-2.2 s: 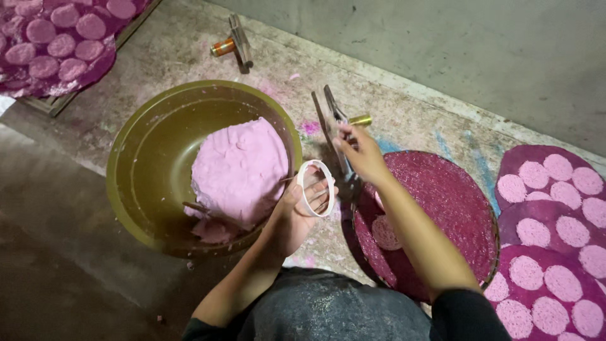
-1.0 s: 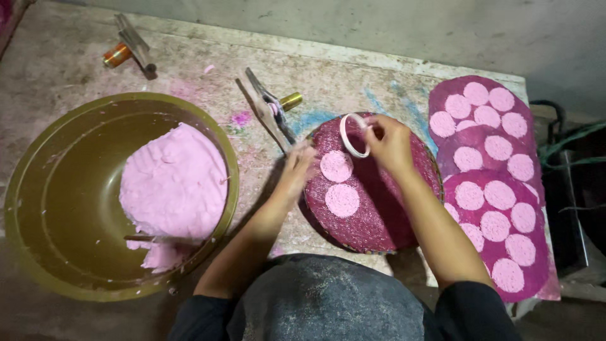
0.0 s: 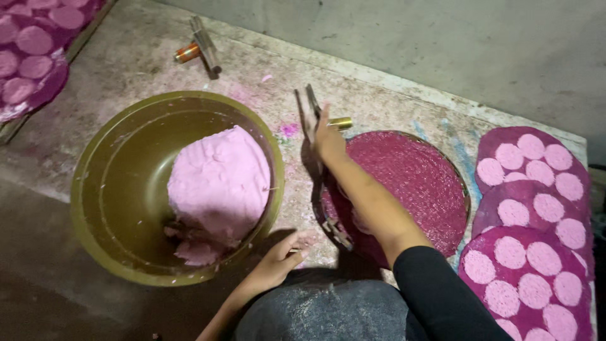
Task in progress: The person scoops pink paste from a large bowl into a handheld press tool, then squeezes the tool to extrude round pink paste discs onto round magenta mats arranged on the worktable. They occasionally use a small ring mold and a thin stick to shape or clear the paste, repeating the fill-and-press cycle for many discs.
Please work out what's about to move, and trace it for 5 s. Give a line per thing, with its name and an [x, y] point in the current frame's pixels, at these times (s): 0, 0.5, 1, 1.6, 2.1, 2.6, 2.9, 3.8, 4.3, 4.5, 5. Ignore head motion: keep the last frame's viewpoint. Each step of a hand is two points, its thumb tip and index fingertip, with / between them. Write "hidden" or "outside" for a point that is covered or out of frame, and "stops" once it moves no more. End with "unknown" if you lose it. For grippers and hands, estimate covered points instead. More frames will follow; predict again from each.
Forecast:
white ring mold: [377, 182] [358, 192] stops
wooden-handled press with gold barrel and white plunger: [319, 124] [320, 97] [316, 187] [251, 190] [233, 152] [216, 117] [229, 124] [196, 264] [238, 202] [227, 209] [226, 211]
left hand: [307, 253]/[312, 236] [286, 217]/[292, 199] [223, 192]/[214, 166] [222, 117]/[229, 103] [196, 85]/[206, 77] [143, 71]/[158, 90] [158, 112]/[177, 125] [184, 251]/[210, 233] [228, 242]/[243, 233] [223, 243]/[237, 231] [219, 247]/[230, 235]
right hand: [312, 136]/[332, 100] [328, 112]/[320, 108] [340, 193]/[316, 218] [284, 210]/[279, 244] [282, 153]/[268, 176] [238, 130]/[261, 121] [250, 144]/[266, 133] [270, 289]/[288, 262] [289, 174]/[279, 155] [289, 206]/[272, 201] [275, 226]/[251, 238]

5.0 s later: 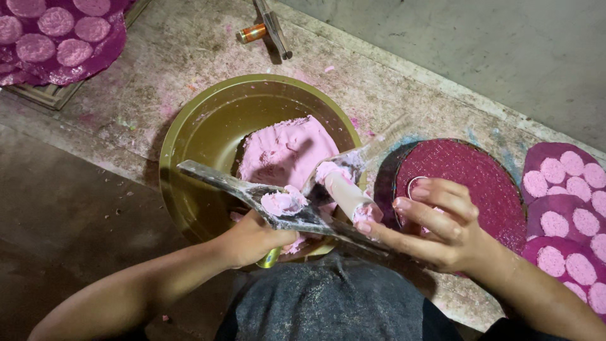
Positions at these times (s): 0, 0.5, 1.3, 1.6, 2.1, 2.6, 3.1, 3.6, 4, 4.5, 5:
wooden-handled press with gold barrel and white plunger: [305, 201] [274, 171] [255, 195] [242, 195] [246, 197] [251, 196] [247, 189] [239, 184] [257, 184] stops
thin wooden skewer: [354, 184] [354, 184] [366, 223] [372, 244] [257, 238] [261, 236] [256, 228] [295, 226] [268, 220] [268, 223] [265, 218]
left hand: [295, 236]/[305, 225] [276, 194]/[276, 183] [249, 183]/[222, 163] [236, 182]/[203, 164] [227, 189]/[207, 160] [233, 184]/[213, 155] [232, 175]/[212, 151] [234, 168]/[205, 146] [243, 170]/[228, 148] [242, 169]/[226, 145] [245, 168]/[232, 145]
right hand: [382, 221]/[369, 232] [386, 173]/[379, 148] [405, 168]/[400, 165] [426, 256]/[411, 244] [296, 281]/[283, 266] [290, 281]/[285, 269] [286, 265]/[287, 258] [365, 277]/[359, 264] [308, 262]/[291, 245] [291, 263]/[291, 253] [283, 260]/[283, 250]

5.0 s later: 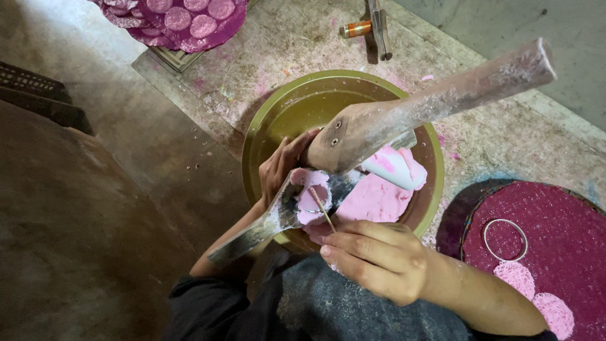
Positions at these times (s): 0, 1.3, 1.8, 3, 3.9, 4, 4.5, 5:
wooden-handled press with gold barrel and white plunger: [325, 175] [322, 169] [302, 141] [225, 153] [272, 180] [274, 180] [279, 182] [308, 175]
thin wooden skewer: [324, 211] [335, 213] [448, 214] [420, 137] stops
flat wooden spatula: [348, 231] [348, 231] [348, 231] [348, 231] [312, 204] [306, 206] [329, 210] [378, 228]
left hand: [316, 159]/[310, 134] [311, 151]/[305, 128] [299, 138]/[289, 114] [249, 166]/[232, 148] [298, 191]/[282, 166] [300, 193]/[284, 167] [304, 195]/[288, 166] [326, 192]/[310, 152]
right hand: [330, 257]/[333, 247] [366, 273]/[359, 255] [478, 264]/[487, 250] [506, 192]/[511, 181] [330, 204]/[329, 192] [335, 191]/[334, 183] [368, 219]/[367, 215] [441, 214]/[418, 199]

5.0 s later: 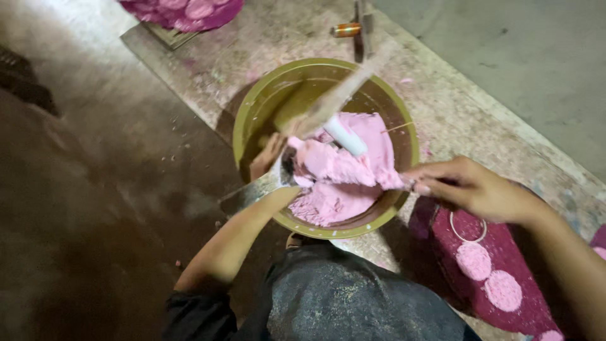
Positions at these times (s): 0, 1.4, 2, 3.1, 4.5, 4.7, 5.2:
wooden-handled press with gold barrel and white plunger: [298, 152] [306, 117] [313, 164] [315, 155] [308, 154] [298, 146] [277, 122]
flat wooden spatula: [369, 176] [344, 157] hidden [336, 161] [343, 164] [356, 148] [355, 119]
left hand: [314, 169]/[302, 129] [316, 121]/[302, 88] [336, 168]/[336, 143] [325, 167]/[323, 155] [310, 163]/[314, 141] [301, 143]/[306, 113] [296, 134]/[293, 109]
right hand: [417, 189]/[397, 177] [361, 182]/[360, 164] [366, 183]/[362, 170] [361, 175]/[354, 158] [369, 172]/[358, 161] [409, 168]/[401, 157] [391, 158]/[379, 128]

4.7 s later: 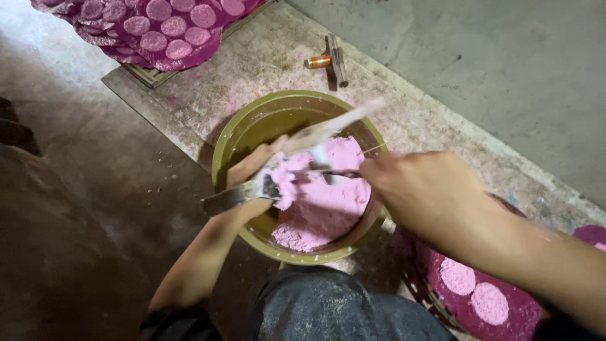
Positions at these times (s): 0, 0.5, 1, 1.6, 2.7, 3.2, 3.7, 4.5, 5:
wooden-handled press with gold barrel and white plunger: [277, 173] [256, 152] [272, 135] [271, 127] outside [534, 332] [567, 333] [516, 302] [478, 269]
flat wooden spatula: [329, 173] [326, 145] [331, 158] [305, 164] [294, 227] stops
round woven tray with magenta mat: [481, 265] [481, 265] [481, 265] [481, 265] [481, 265] [481, 265] [456, 261] [494, 263] [494, 263]
left hand: [281, 170]/[283, 142] [275, 161]/[271, 138] [286, 146]/[277, 126] [274, 133]/[257, 96] outside/[472, 334] [475, 294]/[501, 269] [396, 240]/[402, 226] [470, 221]/[492, 214] [435, 190]/[445, 189]
right hand: [381, 189]/[373, 178] [365, 180]/[352, 152] [344, 187]/[334, 164] [326, 187]/[320, 170] outside outside outside outside [516, 307]/[483, 338]

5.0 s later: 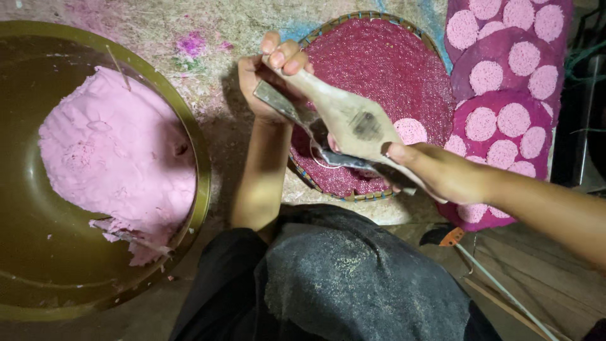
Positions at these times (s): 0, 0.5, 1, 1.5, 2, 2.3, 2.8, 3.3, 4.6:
white ring mold: [329, 149] [329, 149] [329, 149] [329, 149] [334, 147] [335, 148] [327, 100] hidden [326, 106]
wooden-handled press with gold barrel and white plunger: [350, 131] [362, 120] [361, 128] [355, 117] [442, 124] [459, 127] [462, 129] [373, 110] [350, 85]
left hand: [263, 62]/[267, 56] [284, 45]/[293, 48] [278, 60]/[291, 61] [267, 42]/[290, 46] [316, 153]/[321, 125] [331, 168]/[321, 107] [330, 126]/[307, 59] [262, 18]/[318, 20] [251, 25]/[277, 40]
right hand: [395, 149]/[385, 182] [401, 143]/[404, 170] [395, 144]/[395, 173] [385, 139]/[379, 149] [478, 183]/[429, 139] [496, 189]/[446, 144] [496, 191]/[438, 150] [418, 114]/[400, 149] [378, 87]/[393, 112]

